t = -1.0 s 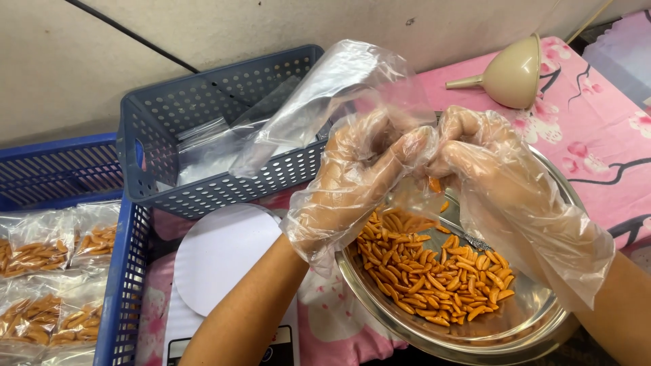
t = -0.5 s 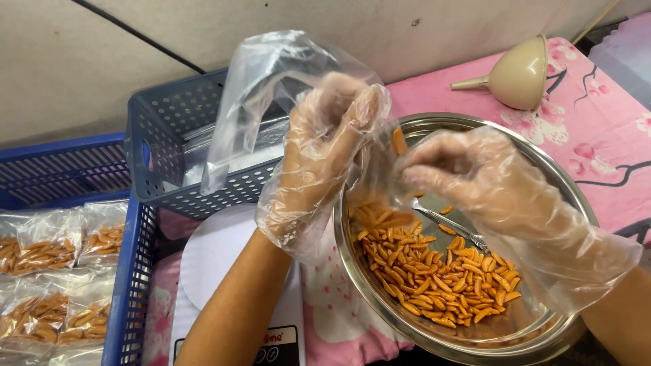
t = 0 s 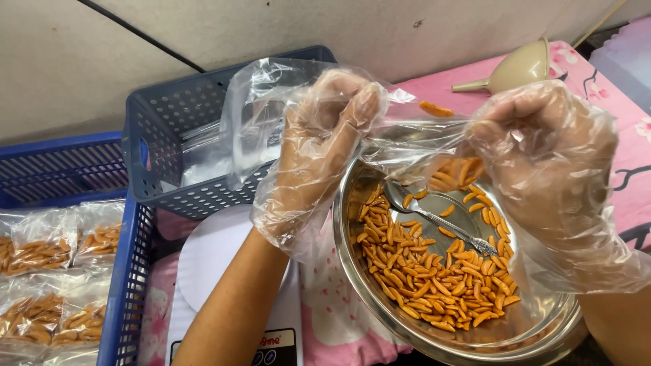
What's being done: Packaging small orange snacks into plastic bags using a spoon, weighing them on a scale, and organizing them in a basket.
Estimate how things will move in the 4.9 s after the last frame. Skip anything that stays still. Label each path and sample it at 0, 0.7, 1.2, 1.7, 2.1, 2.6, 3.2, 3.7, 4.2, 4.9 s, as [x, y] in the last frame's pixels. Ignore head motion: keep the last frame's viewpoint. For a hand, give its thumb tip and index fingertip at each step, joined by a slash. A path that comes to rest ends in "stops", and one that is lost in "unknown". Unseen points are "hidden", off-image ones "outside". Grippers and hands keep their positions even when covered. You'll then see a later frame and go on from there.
long clear plastic bag with orange snacks: [384, 122] [362, 114] [373, 124] [389, 105] [398, 155] [419, 158] [427, 168] [436, 169] [419, 170] [382, 129]
left hand: [374, 96]/[376, 112] [336, 73]/[370, 96] [371, 96]/[376, 129] [401, 112]/[400, 133] [402, 134]/[411, 136] [415, 155]/[416, 158] [431, 156]/[426, 155] [413, 136]/[414, 150] [410, 138]/[412, 127] [371, 94]/[374, 122]
right hand: [464, 123]/[478, 125] [439, 146]/[428, 122] [414, 169]/[412, 165] [405, 151]/[411, 145] [425, 141]/[433, 139] [439, 129]/[440, 126] [429, 141]/[449, 135] [426, 148]/[439, 146] [419, 163]/[415, 153] [395, 209]/[410, 217]

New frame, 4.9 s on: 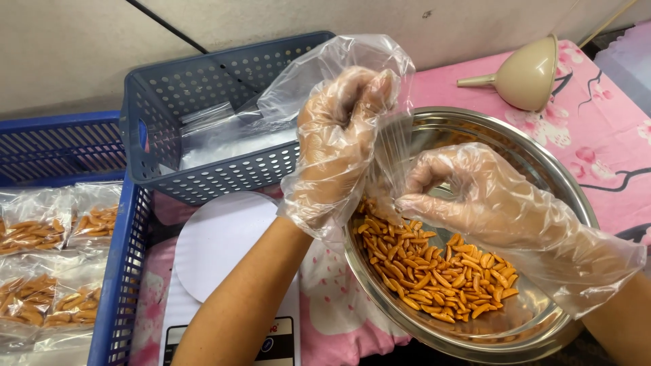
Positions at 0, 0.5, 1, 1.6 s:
left hand: [383, 78]/[385, 109] [391, 80]/[394, 112] [387, 80]/[390, 106] [365, 65]/[362, 105]
right hand: [400, 200]/[415, 209] [401, 195]/[413, 196] [402, 184]/[406, 182] [448, 143]/[444, 166]

